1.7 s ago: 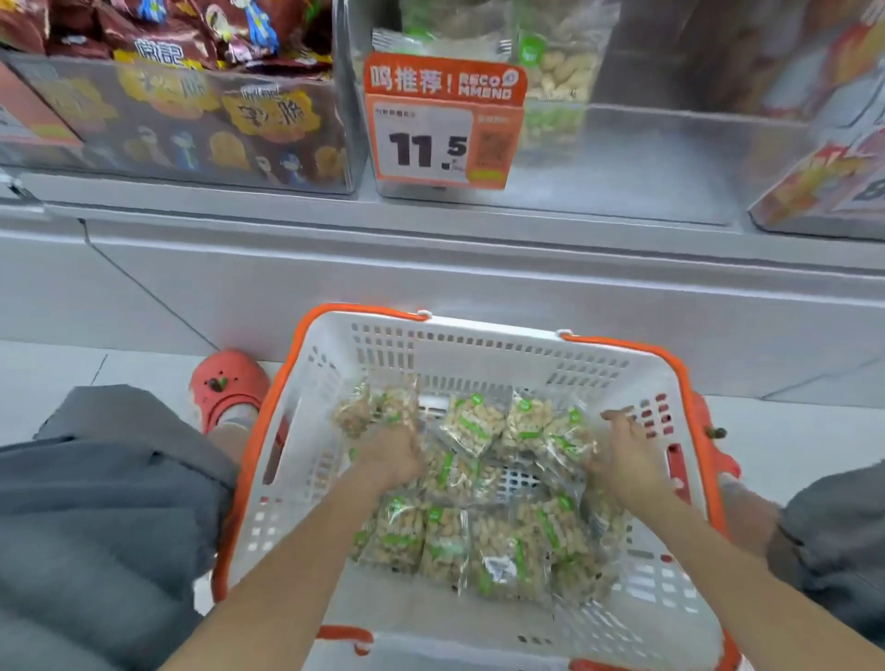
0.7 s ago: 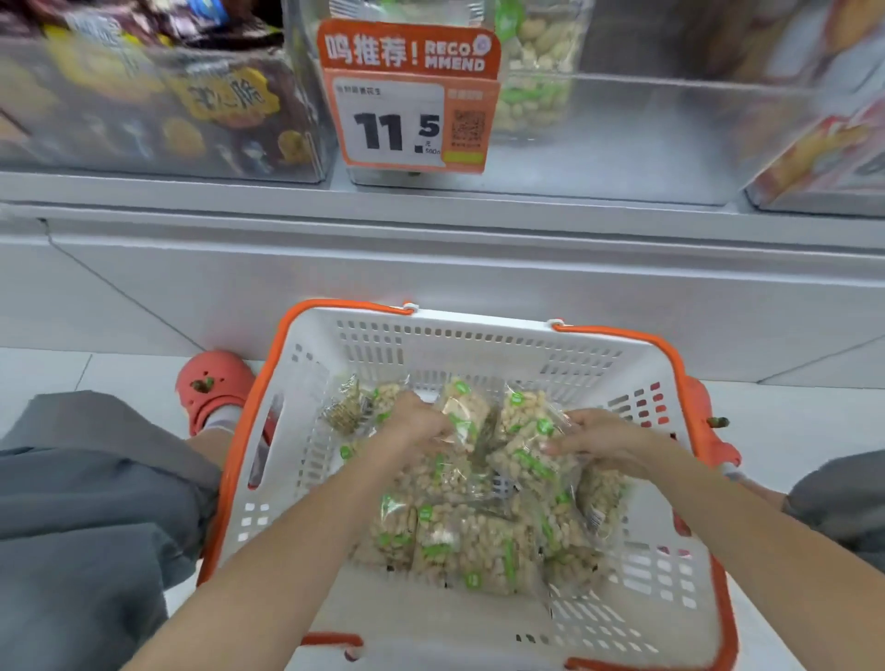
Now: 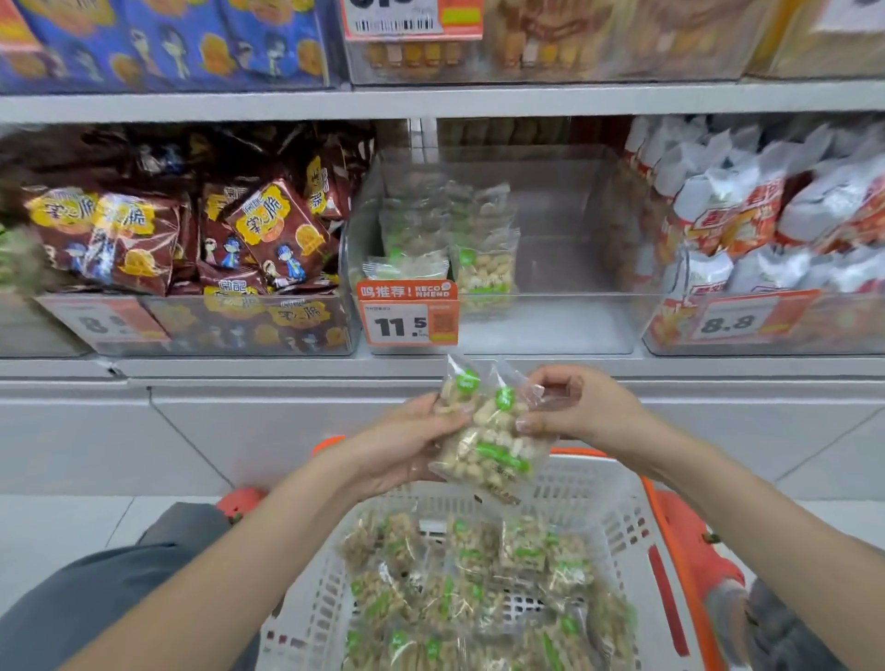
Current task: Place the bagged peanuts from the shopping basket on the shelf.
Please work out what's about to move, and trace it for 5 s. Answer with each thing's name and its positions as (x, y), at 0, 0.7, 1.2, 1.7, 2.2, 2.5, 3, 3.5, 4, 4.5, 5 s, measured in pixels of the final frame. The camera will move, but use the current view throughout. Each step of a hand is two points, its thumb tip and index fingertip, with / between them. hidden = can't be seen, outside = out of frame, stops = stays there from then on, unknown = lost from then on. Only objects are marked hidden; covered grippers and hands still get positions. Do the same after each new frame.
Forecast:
clear peanut bag with green label: (495, 440) (496, 410) (507, 406) (584, 241) (489, 283) (499, 300) stops
clear peanut bag with green label: (401, 540) (401, 540) (401, 540) (401, 540) (401, 540) (401, 540) (401, 540) (401, 540) (401, 540) (401, 528) (411, 515)
clear peanut bag with green label: (523, 542) (523, 542) (523, 542) (523, 542) (523, 542) (523, 542) (523, 542) (523, 542) (523, 542) (505, 554) (501, 562)
left hand: (472, 414)/(484, 407) (510, 457)/(491, 368) (529, 467)/(495, 371) (503, 398)/(482, 286) (465, 395)/(469, 318) (464, 390)/(467, 314) (453, 409)/(463, 343) (409, 510)/(399, 471) (411, 558)/(375, 541) (427, 543)/(386, 533) (428, 536)/(400, 523)
right hand: (511, 434)/(519, 408) (494, 403)/(512, 353) (487, 412)/(504, 352) (550, 225)/(610, 183) (457, 279)/(486, 236) (479, 280)/(486, 253) (482, 281)/(494, 248) (528, 505)/(534, 483) (521, 558)/(521, 505) (493, 595)/(503, 516) (496, 589)/(495, 530)

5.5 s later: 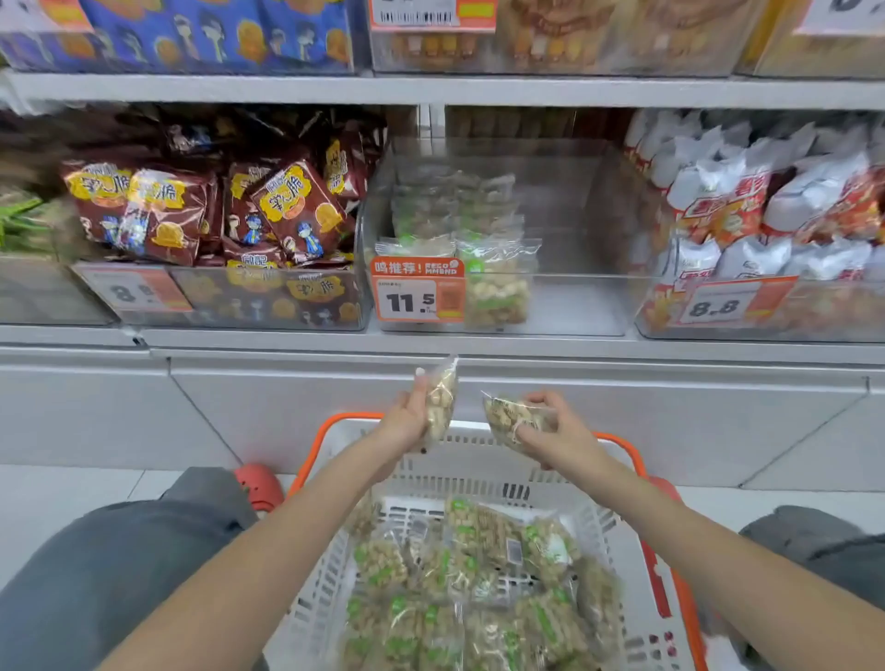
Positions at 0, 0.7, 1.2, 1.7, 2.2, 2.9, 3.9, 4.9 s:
clear peanut bag with green label: (440, 403) (473, 349) (457, 355) (457, 344) (464, 341) hidden hidden hidden
clear peanut bag with green label: (516, 419) (549, 290) (495, 335) (482, 326) (502, 362) (506, 361) (582, 252) (551, 209)
left hand: (429, 371)/(450, 402) (467, 298)/(470, 333) (444, 298)/(487, 319) (450, 268)/(478, 306) (500, 316)/(501, 332) (518, 424)/(489, 338) (515, 329)/(473, 291) (451, 349)/(456, 311)
right hand: (516, 426)/(518, 402) (531, 287)/(549, 284) (502, 405)/(491, 305) (480, 402)/(460, 304) (489, 372)/(467, 337) (487, 370)/(500, 323) (547, 257)/(601, 210) (534, 218)/(584, 189)

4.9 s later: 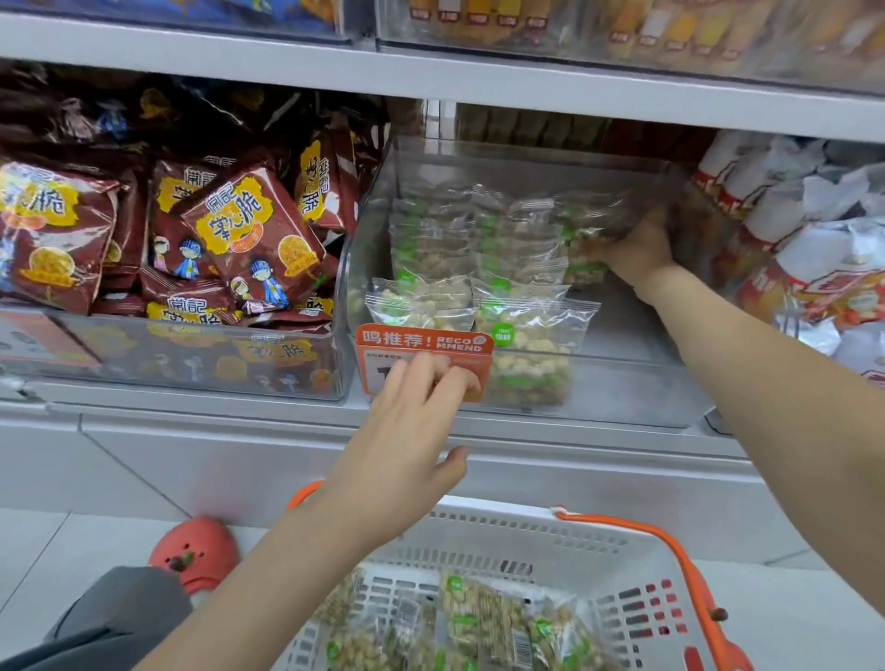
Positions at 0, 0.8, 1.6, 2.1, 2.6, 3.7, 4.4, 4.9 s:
clear peanut bag with green label: hidden hidden outside outside (426, 659) hidden hidden hidden
clear peanut bag with green label: hidden hidden outside outside (504, 638) (545, 522) (727, 275) (608, 265)
left hand: (464, 446)/(475, 394) (455, 454)/(459, 402) outside outside (424, 611)/(438, 595) (592, 588)/(529, 459) (506, 394)/(494, 392) (499, 426)/(463, 412)
right hand: (569, 249)/(633, 216) (570, 239)/(611, 223) outside outside (512, 649)/(513, 607) (559, 520)/(579, 432) (679, 269)/(713, 245) (567, 271)/(611, 258)

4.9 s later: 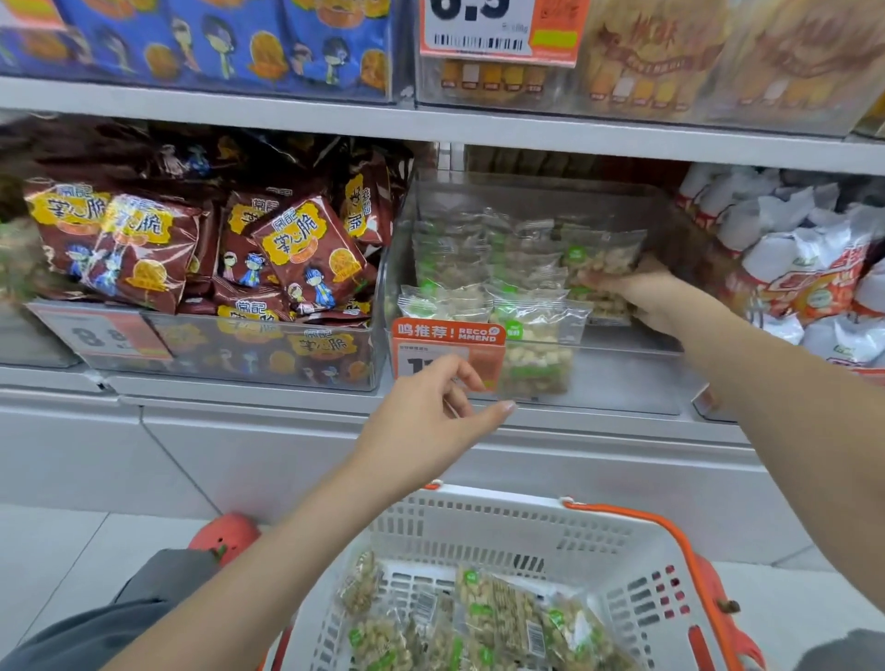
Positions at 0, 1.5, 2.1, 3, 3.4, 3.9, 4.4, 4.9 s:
clear peanut bag with green label: outside outside outside (498, 591) (546, 495) (520, 426) (501, 431) (487, 430)
clear peanut bag with green label: outside outside outside (586, 637) (646, 505) (610, 406) (598, 427) (580, 425)
left hand: (513, 399)/(482, 390) (436, 514)/(422, 495) outside (490, 604)/(478, 551) (560, 472)/(531, 438) (527, 415)/(509, 388) (480, 340)/(506, 384) (465, 336)/(488, 383)
right hand: (568, 279)/(607, 269) (642, 392)/(641, 387) outside/(549, 666) (576, 631)/(586, 588) (634, 499)/(620, 462) (606, 409)/(575, 372) (629, 366)/(581, 386) (589, 455)/(557, 401)

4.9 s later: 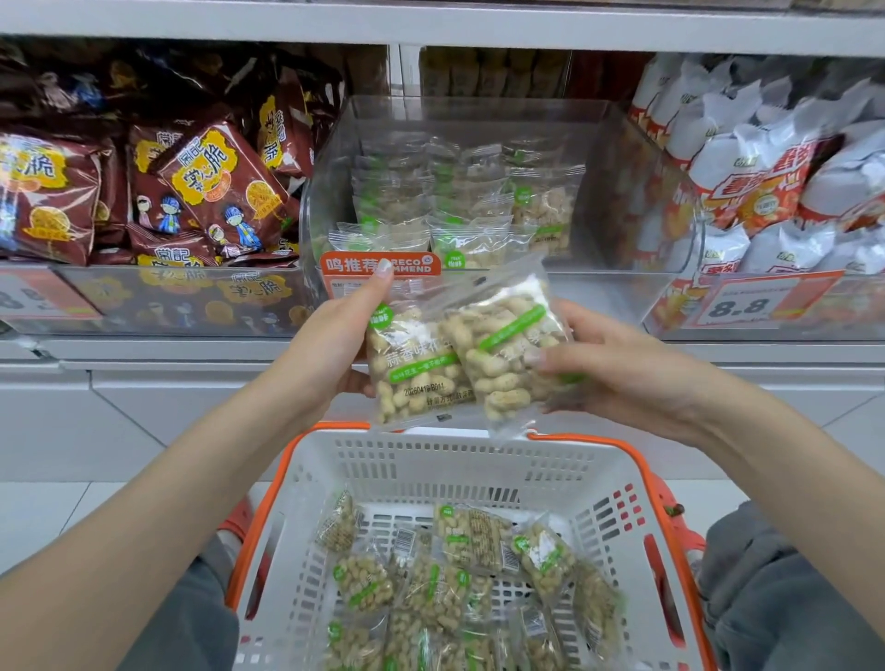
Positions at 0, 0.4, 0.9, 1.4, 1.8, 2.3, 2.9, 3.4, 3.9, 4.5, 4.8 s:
clear peanut bag with green label: (415, 357) (430, 376) (475, 382) (464, 364) hidden hidden hidden hidden hidden hidden hidden
clear peanut bag with green label: (506, 344) (523, 390) (525, 394) (520, 375) (611, 156) (555, 229) (555, 234) (550, 240) (552, 248) stops
clear peanut bag with green label: (542, 553) (542, 553) (542, 553) (542, 553) (542, 553) (542, 553) (542, 553) (542, 553) (542, 553) (529, 550) (525, 546)
left hand: (392, 265)/(425, 315) (436, 290)/(440, 326) (472, 298)/(528, 357) (543, 430)/(496, 335) (529, 377)/(476, 296) (528, 400)/(491, 310) (530, 411)/(499, 320) (512, 427)/(487, 342) (442, 550)/(438, 486) (438, 590)/(417, 576) (436, 591)/(417, 576)
right hand: (515, 372)/(489, 325) (520, 375)/(538, 359) (512, 373)/(500, 289) (504, 390)/(506, 275) (583, 147)/(650, 76) (515, 241)/(553, 209) (540, 255)/(584, 212) (550, 268)/(602, 198) (549, 450)/(520, 445) (522, 567)/(549, 536) (517, 566)/(540, 536)

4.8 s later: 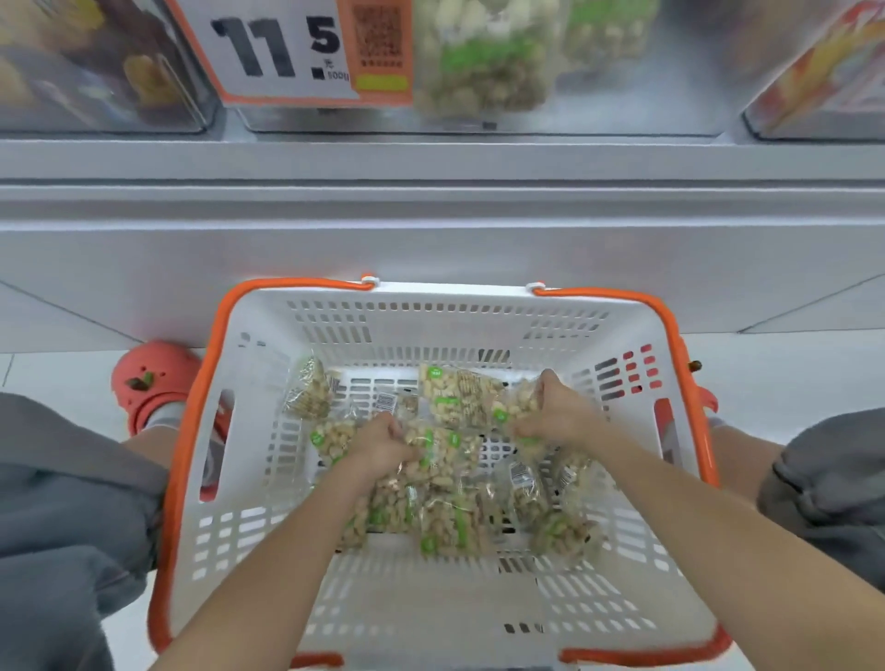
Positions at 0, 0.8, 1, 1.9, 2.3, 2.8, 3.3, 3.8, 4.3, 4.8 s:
clear peanut bag with green label: (431, 451) (413, 225) (392, 161) (468, 177) outside hidden hidden hidden hidden hidden
clear peanut bag with green label: (520, 410) (622, 257) (630, 163) (543, 218) outside outside outside outside (620, 11) (620, 11)
left hand: (422, 454)/(400, 441) (398, 302)/(406, 161) (390, 181)/(375, 119) (594, 309)/(509, 126) (633, 126)/(481, 76) (550, 174)/(486, 112) (513, 210)/(454, 146) (525, 225)/(476, 194) (506, 229)/(468, 207) (352, 74)/outside
right hand: (510, 429)/(536, 399) (610, 243)/(555, 238) (685, 73)/(572, 127) (589, 171)/(561, 97) outside outside outside outside outside outside

